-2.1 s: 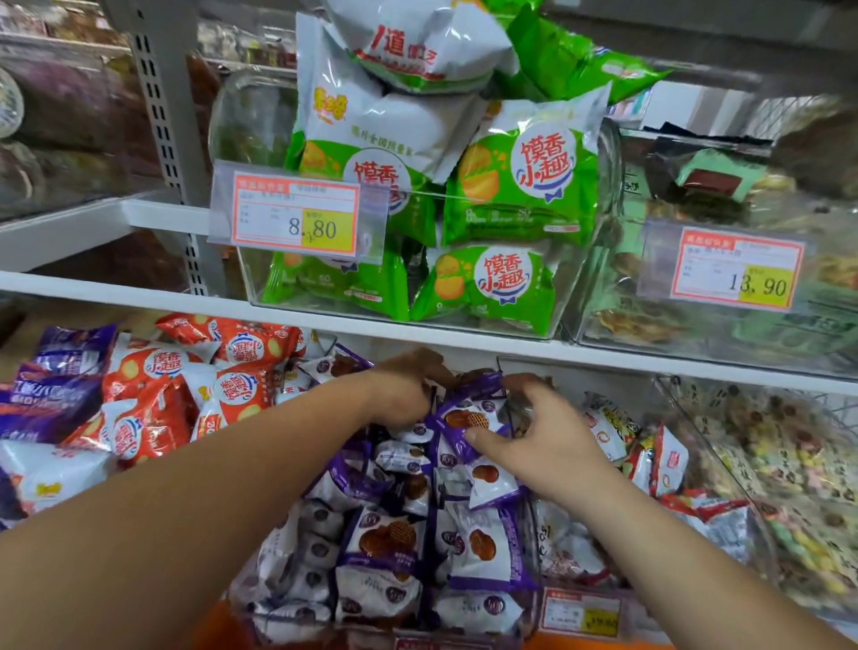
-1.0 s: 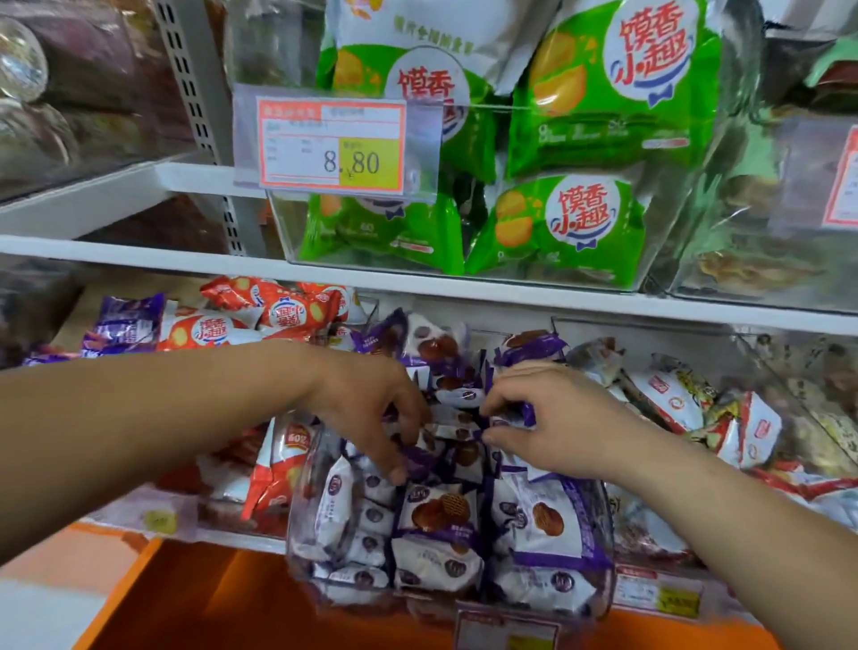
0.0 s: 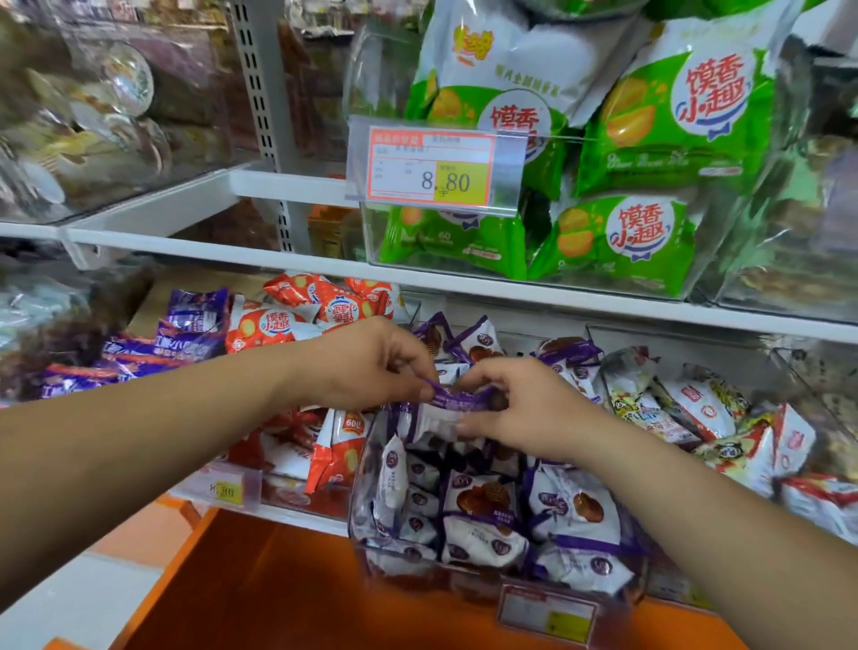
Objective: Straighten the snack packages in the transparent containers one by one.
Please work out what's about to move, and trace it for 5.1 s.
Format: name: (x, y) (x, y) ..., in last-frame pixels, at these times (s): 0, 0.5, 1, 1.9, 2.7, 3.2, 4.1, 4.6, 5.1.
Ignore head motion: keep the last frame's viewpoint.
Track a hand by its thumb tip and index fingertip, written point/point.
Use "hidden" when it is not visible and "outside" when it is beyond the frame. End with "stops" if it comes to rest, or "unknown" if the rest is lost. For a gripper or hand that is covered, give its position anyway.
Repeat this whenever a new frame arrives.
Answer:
purple and white cookie packet: (440, 414) (467, 393) (463, 411) (472, 423) (496, 424) (488, 454) (466, 465) hidden hidden
purple and white cookie packet: (481, 499) (481, 499) (481, 499) (481, 499) (482, 499) (456, 438) (443, 418) (487, 508) (486, 493)
left hand: (430, 391)/(431, 392) (463, 412)/(478, 381) (452, 359)/(439, 388) (485, 394)/(475, 398) (469, 494)/(487, 480) (440, 451)/(450, 416) (443, 429)/(455, 389) (481, 503)/(494, 491) (457, 447)/(487, 430)
right hand: (449, 428)/(452, 392) (481, 403)/(483, 356) (495, 417)/(482, 409) (486, 419)/(487, 396) (495, 422)/(508, 421) (487, 445)/(493, 433) (497, 464)/(463, 458) (509, 392)/(490, 387) (500, 424)/(498, 409)

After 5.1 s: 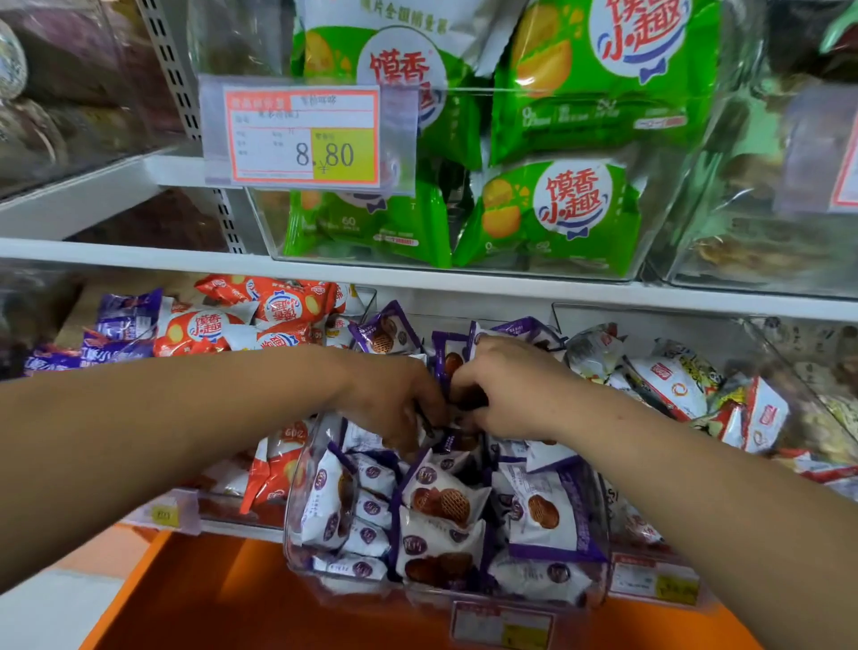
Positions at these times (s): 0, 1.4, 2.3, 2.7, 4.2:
purple and white cookie packet: (382, 436) (388, 412) (350, 524) stops
left hand: (413, 447)/(447, 426) (426, 365)/(431, 366) (376, 459)/(399, 442) (426, 446)/(427, 452) (460, 390)/(438, 418)
right hand: (458, 420)/(456, 404) (438, 400)/(435, 359) (533, 452)/(536, 447) (448, 403)/(436, 404) (487, 397)/(461, 387)

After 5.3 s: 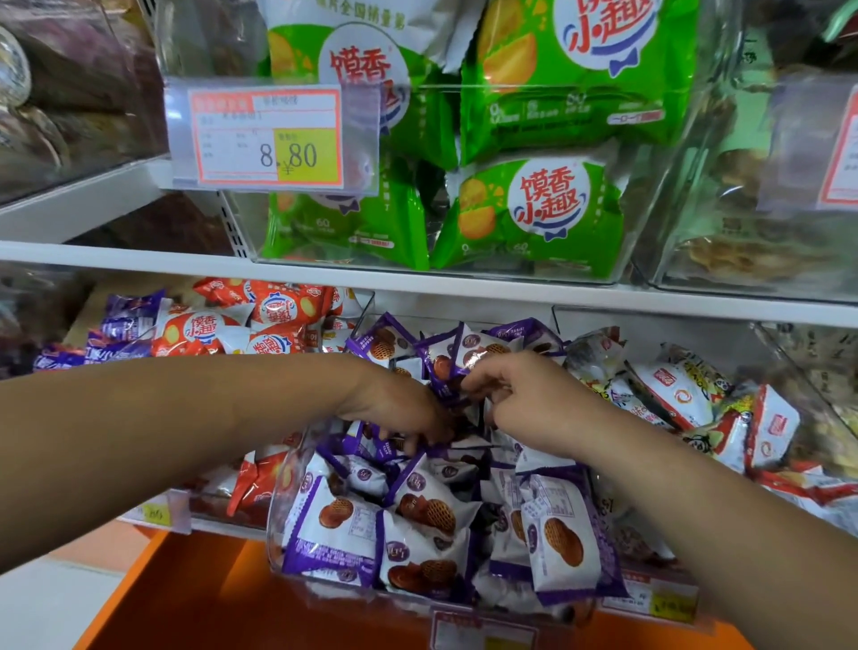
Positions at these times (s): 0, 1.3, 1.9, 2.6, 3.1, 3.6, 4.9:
purple and white cookie packet: (480, 354) (461, 394) (463, 404) (463, 393) (475, 380) stops
left hand: (451, 430)/(456, 433) (410, 423)/(447, 425) (418, 445)/(434, 444) (444, 452)/(451, 441) (445, 452)/(466, 435) (456, 471)/(472, 448) (432, 461)/(432, 454)
right hand: (493, 406)/(457, 384) (455, 407)/(457, 385) (466, 408)/(450, 376) (480, 395)/(466, 368) (477, 380)/(467, 349) (479, 378)/(474, 348) (476, 385)/(469, 356)

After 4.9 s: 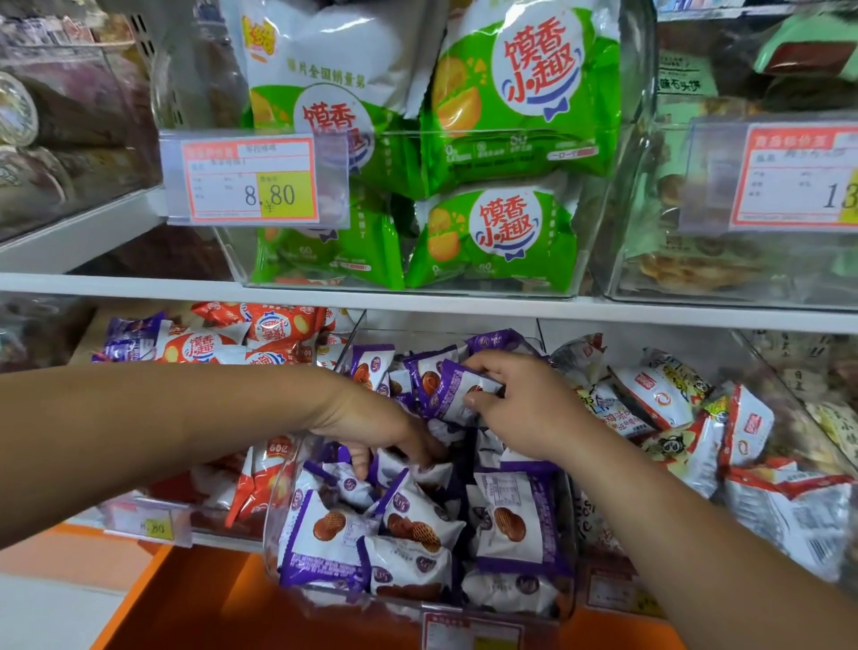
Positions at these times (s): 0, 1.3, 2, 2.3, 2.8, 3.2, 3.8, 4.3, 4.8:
purple and white cookie packet: (464, 393) (432, 409) (425, 412) (425, 412) (436, 413) stops
purple and white cookie packet: (409, 472) (379, 476) (367, 470) (376, 480) (376, 464) stops
purple and white cookie packet: (371, 367) (371, 367) (371, 367) (371, 367) (365, 391) (385, 392) (385, 376) (392, 368) (386, 378)
left hand: (424, 469)/(425, 463) (392, 474)/(408, 465) (375, 442)/(387, 434) (381, 464)/(404, 458) (361, 400)/(389, 354) (358, 406)/(367, 413) (377, 371)/(385, 361) (390, 376)/(393, 362) (393, 383)/(390, 363)
right hand: (462, 393)/(456, 366) (426, 448)/(421, 437) (466, 388)/(448, 396) (458, 369)/(439, 367) (438, 402)/(437, 385) (447, 372)/(431, 374) (427, 359)/(414, 346) (396, 369)/(405, 348) (435, 403)/(435, 392)

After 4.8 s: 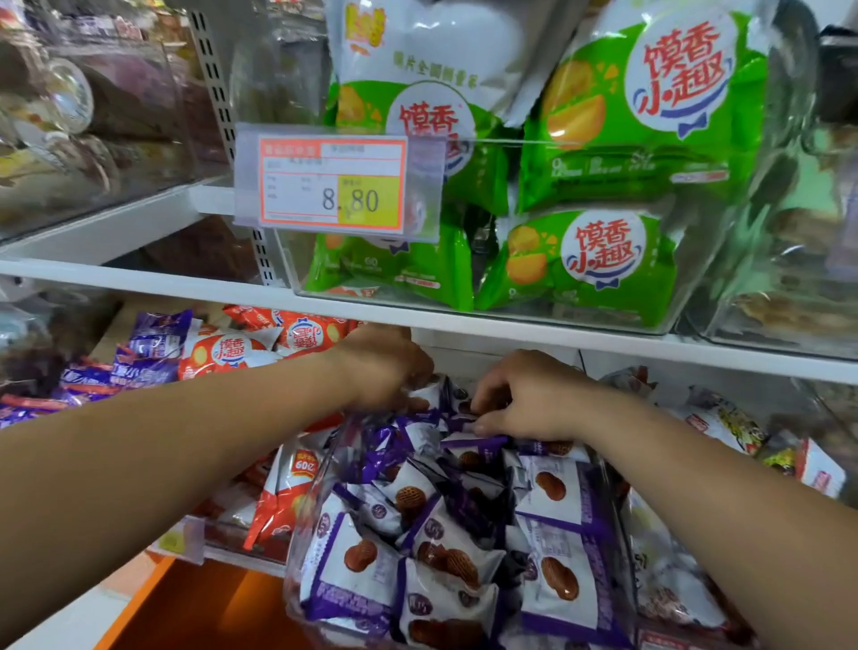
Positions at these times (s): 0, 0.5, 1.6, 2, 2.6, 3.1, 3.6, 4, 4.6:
purple and white cookie packet: hidden (480, 396) (481, 408) (445, 387) (463, 389) (489, 394) stops
left hand: (425, 403)/(422, 382) (437, 382)/(453, 358) (470, 428)/(455, 428) (439, 378)/(440, 365) (453, 381)/(453, 379) (443, 432)/(471, 437) (454, 445)/(484, 438) (461, 452)/(464, 454) (466, 469)/(474, 452)
right hand: (472, 429)/(471, 417) (495, 369)/(487, 375) (491, 391)/(483, 378) (487, 396)/(489, 386) (474, 402)/(474, 376) (501, 403)/(494, 377) (503, 403)/(498, 375) (504, 404)/(499, 378) (504, 408)/(500, 384)

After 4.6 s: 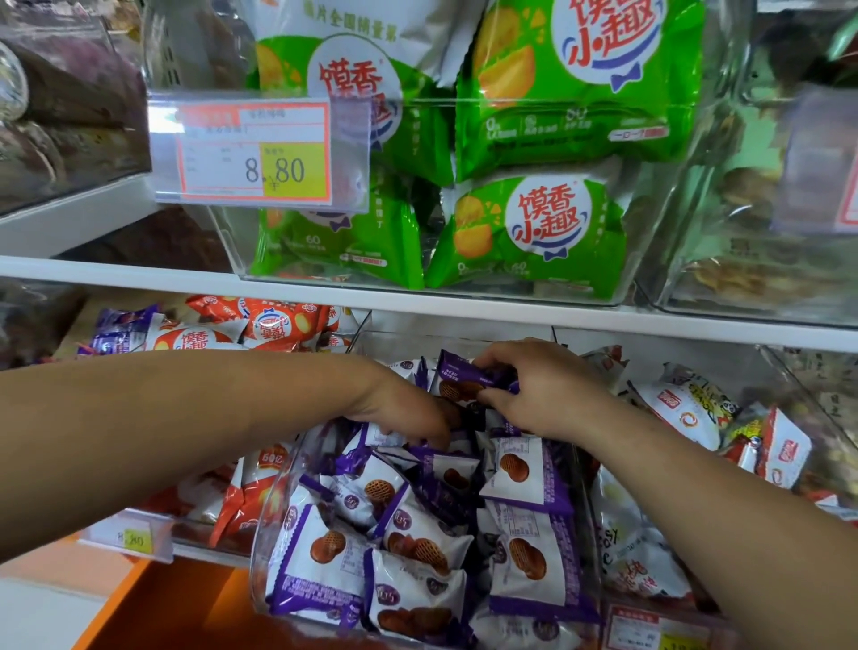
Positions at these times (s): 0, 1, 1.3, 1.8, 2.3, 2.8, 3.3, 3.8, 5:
purple and white cookie packet: (468, 382) (473, 365) (507, 397) (511, 459) (499, 429) hidden hidden hidden hidden
purple and white cookie packet: hidden (445, 404) (415, 422) (347, 500) stops
left hand: (441, 454)/(450, 437) (449, 391)/(428, 397) (432, 386)/(431, 383) (380, 480)/(394, 435) (440, 404)/(451, 396) (444, 388)/(441, 380) (353, 377)/(348, 374) (444, 394)/(460, 406) (434, 403)/(429, 396)
right hand: (477, 391)/(473, 368) (478, 382)/(472, 362) (505, 373)/(505, 372) (524, 438)/(498, 382) (467, 393)/(467, 393) (534, 403)/(497, 432) (459, 390)/(470, 390) (477, 416)/(471, 400) (474, 409)/(474, 375)

